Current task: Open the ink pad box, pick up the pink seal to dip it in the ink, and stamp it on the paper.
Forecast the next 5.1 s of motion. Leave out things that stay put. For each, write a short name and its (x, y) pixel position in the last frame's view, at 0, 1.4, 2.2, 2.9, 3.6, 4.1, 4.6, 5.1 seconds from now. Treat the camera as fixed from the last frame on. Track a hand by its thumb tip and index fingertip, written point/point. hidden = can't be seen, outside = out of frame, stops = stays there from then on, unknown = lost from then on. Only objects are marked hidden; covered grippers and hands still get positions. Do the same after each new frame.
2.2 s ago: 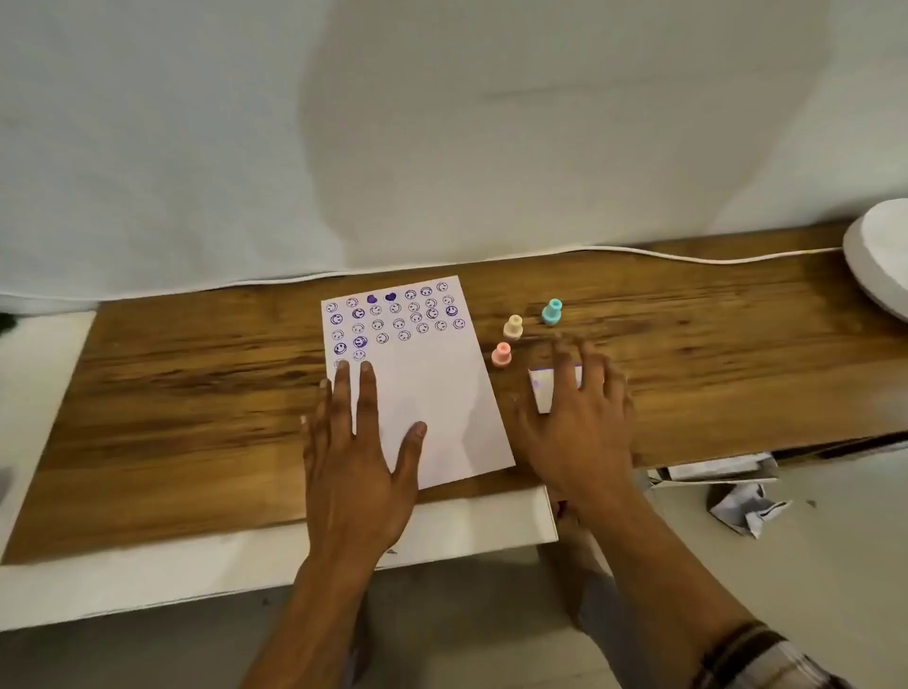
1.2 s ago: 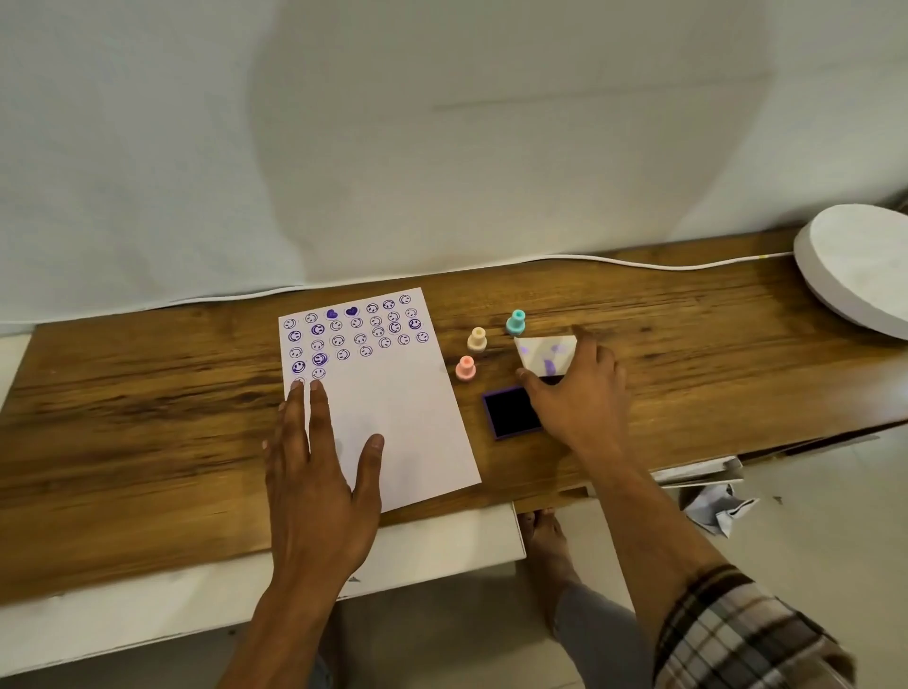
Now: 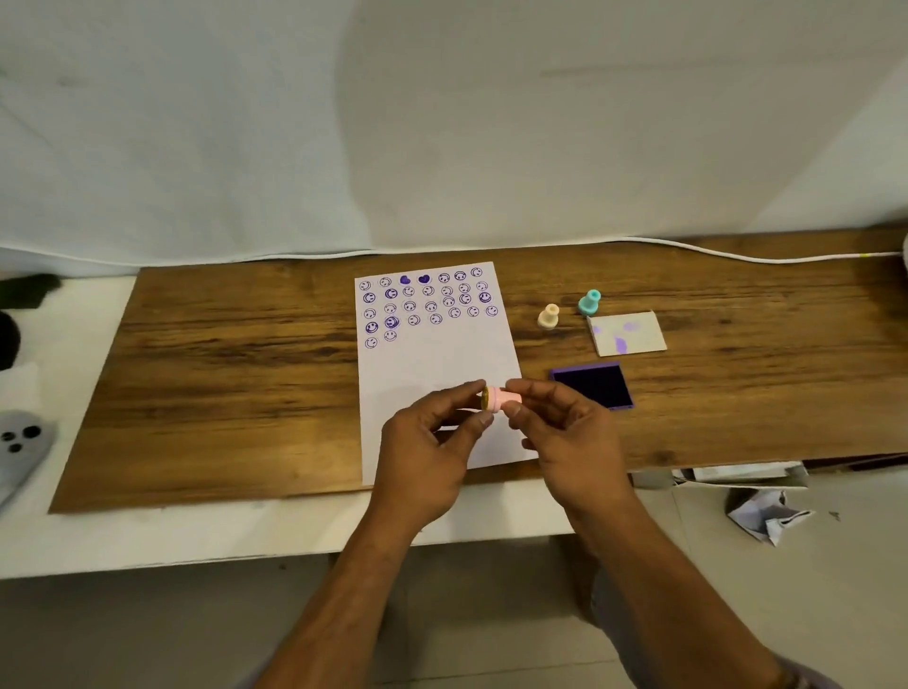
pink stamp: (504, 399) (504, 382) (573, 384) (571, 384) (422, 324) (413, 330) stops
small pink stamp cap: (485, 399) (471, 393) (438, 388) (433, 387) (387, 393) stops
left hand: (486, 416)/(483, 379) (470, 402)/(475, 391) (446, 401)/(437, 383) (439, 396)/(429, 379) (397, 395)/(387, 386) stops
right hand: (507, 405)/(508, 384) (508, 386)/(510, 362) (578, 391)/(586, 367) (580, 394)/(582, 369) (429, 329)/(417, 307) (422, 330)/(406, 311) (420, 350)/(413, 325) (421, 342)/(414, 328)

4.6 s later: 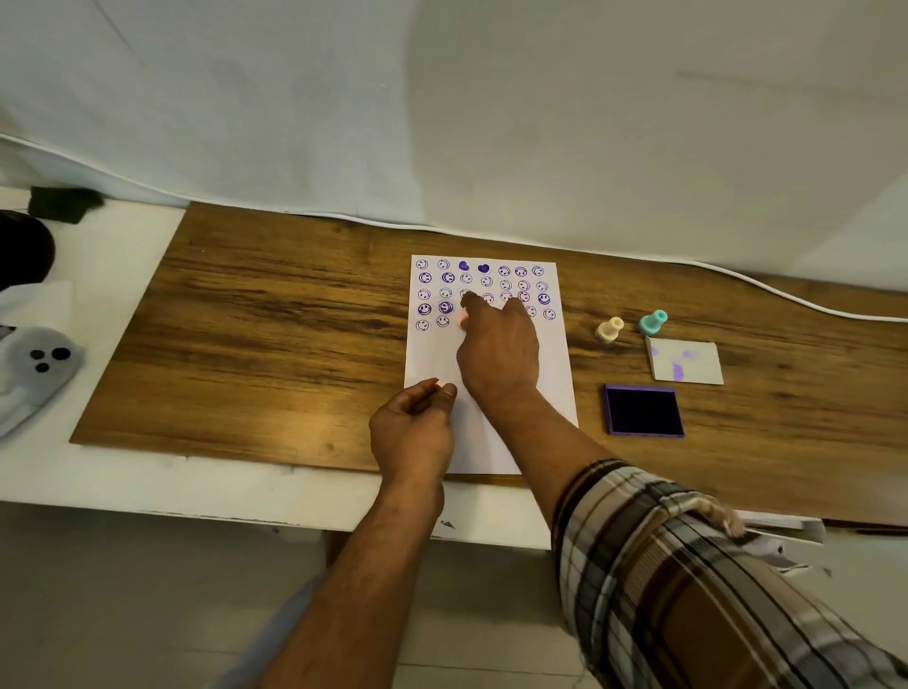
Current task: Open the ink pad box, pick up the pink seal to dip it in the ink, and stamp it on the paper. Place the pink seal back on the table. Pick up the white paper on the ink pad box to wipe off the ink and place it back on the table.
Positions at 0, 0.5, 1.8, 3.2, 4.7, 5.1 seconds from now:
pink stamp: (464, 322) (462, 323) (563, 415) (618, 355) stops
small pink stamp cap: (441, 384) (441, 384) (542, 415) hidden hidden hidden
white ink-stained cover card: (685, 361) (685, 361) (685, 361) (685, 361) (641, 408) (559, 409)
purple ink pad: (644, 411) (644, 411) (644, 411) (644, 411) (652, 394) (553, 393)
left hand: (450, 385)/(442, 379) (450, 383)/(443, 377) (539, 418)/(536, 406) (475, 387)/(461, 354) (491, 389)/(485, 365) (508, 389)/(538, 402)
right hand: (474, 340)/(472, 313) (477, 332)/(472, 316) (557, 423)/(566, 400) (655, 343)/(691, 315) (600, 411)/(684, 386) (532, 453)/(591, 363)

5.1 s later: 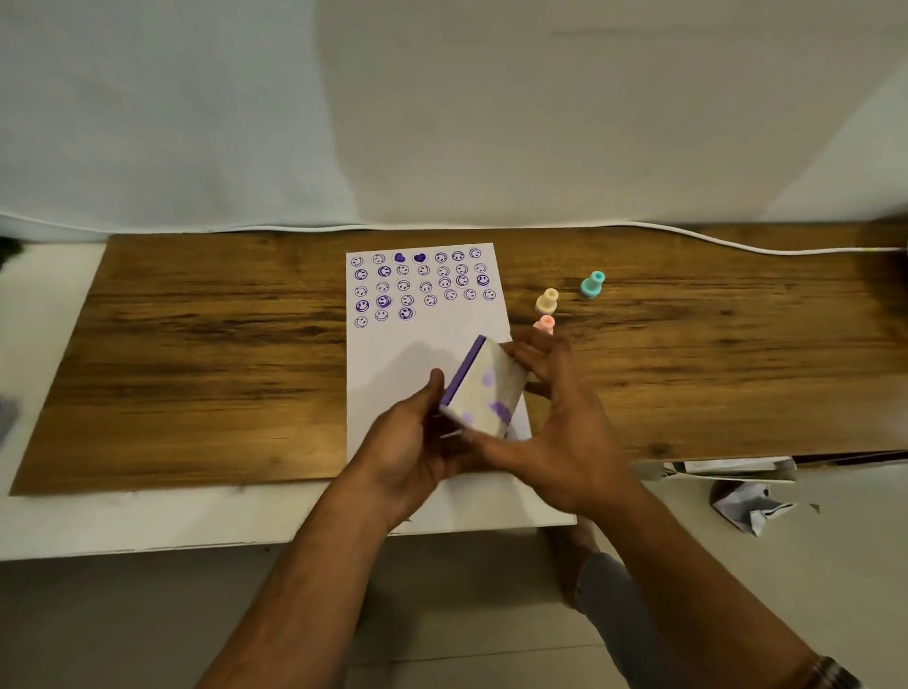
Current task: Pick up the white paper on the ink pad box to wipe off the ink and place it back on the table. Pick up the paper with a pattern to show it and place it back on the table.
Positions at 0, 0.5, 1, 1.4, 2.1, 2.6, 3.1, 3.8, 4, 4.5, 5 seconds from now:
white ink-stained cover card: (488, 389) (478, 404) (476, 395) (478, 379) (496, 373) (492, 370) (557, 350) (608, 365) stops
purple ink pad: (468, 374) (453, 399) (456, 378) (455, 364) (481, 348) (490, 340) (557, 324) (608, 344) (599, 337) stops
left hand: (441, 376)/(477, 385) (444, 377)/(484, 378) (461, 375)/(481, 369) (470, 393)/(465, 370) (503, 416)/(457, 349) (453, 379)/(450, 360) (453, 385)/(444, 360) (430, 382)/(432, 357) (417, 380)/(416, 361) (433, 404)/(357, 362) (371, 391)/(369, 371)
right hand: (461, 437)/(509, 339) (458, 459)/(480, 350) (455, 443)/(492, 337) (495, 390)/(504, 337) (523, 369)/(521, 365) (529, 374)/(520, 366) (581, 347)/(575, 352) (632, 354)/(646, 350) (563, 357)/(575, 345) (477, 405)/(502, 371) (478, 401)/(501, 365)

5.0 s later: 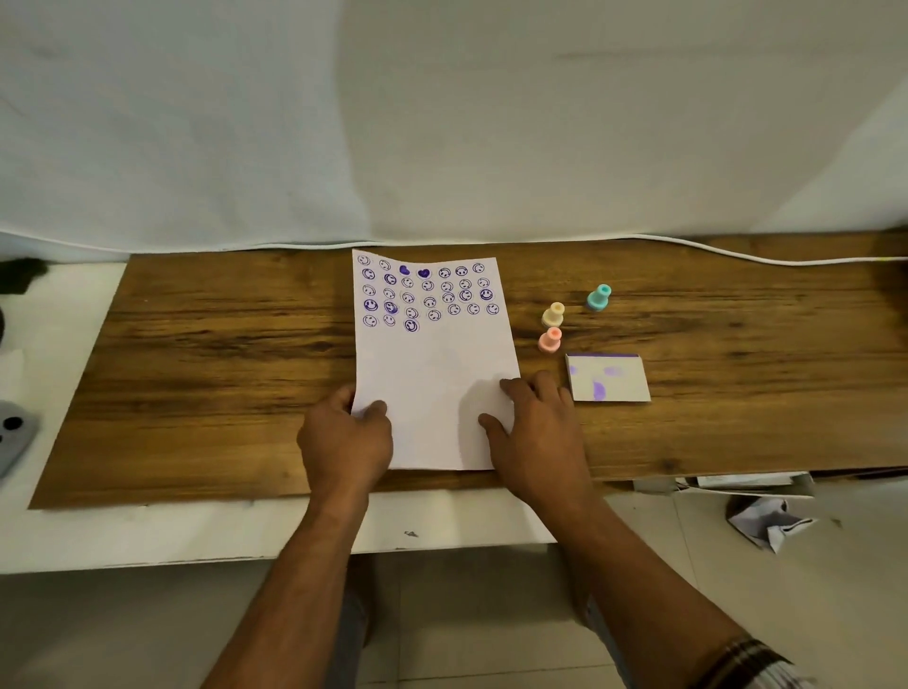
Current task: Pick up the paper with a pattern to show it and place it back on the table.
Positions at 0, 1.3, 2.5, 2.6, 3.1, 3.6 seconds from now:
white paper with purple stamp prints: (436, 361) (449, 315) (451, 325) (450, 337) (436, 371) (434, 370)
left hand: (377, 406)/(375, 386) (374, 381)/(372, 366) (382, 385)/(365, 364) (384, 389)/(357, 357) (395, 421)/(364, 385) (406, 407)/(362, 361)
right hand: (483, 415)/(506, 379) (525, 363)/(526, 357) (527, 364)/(534, 356) (520, 370)/(533, 350) (508, 382)/(520, 368) (477, 360)/(524, 283)

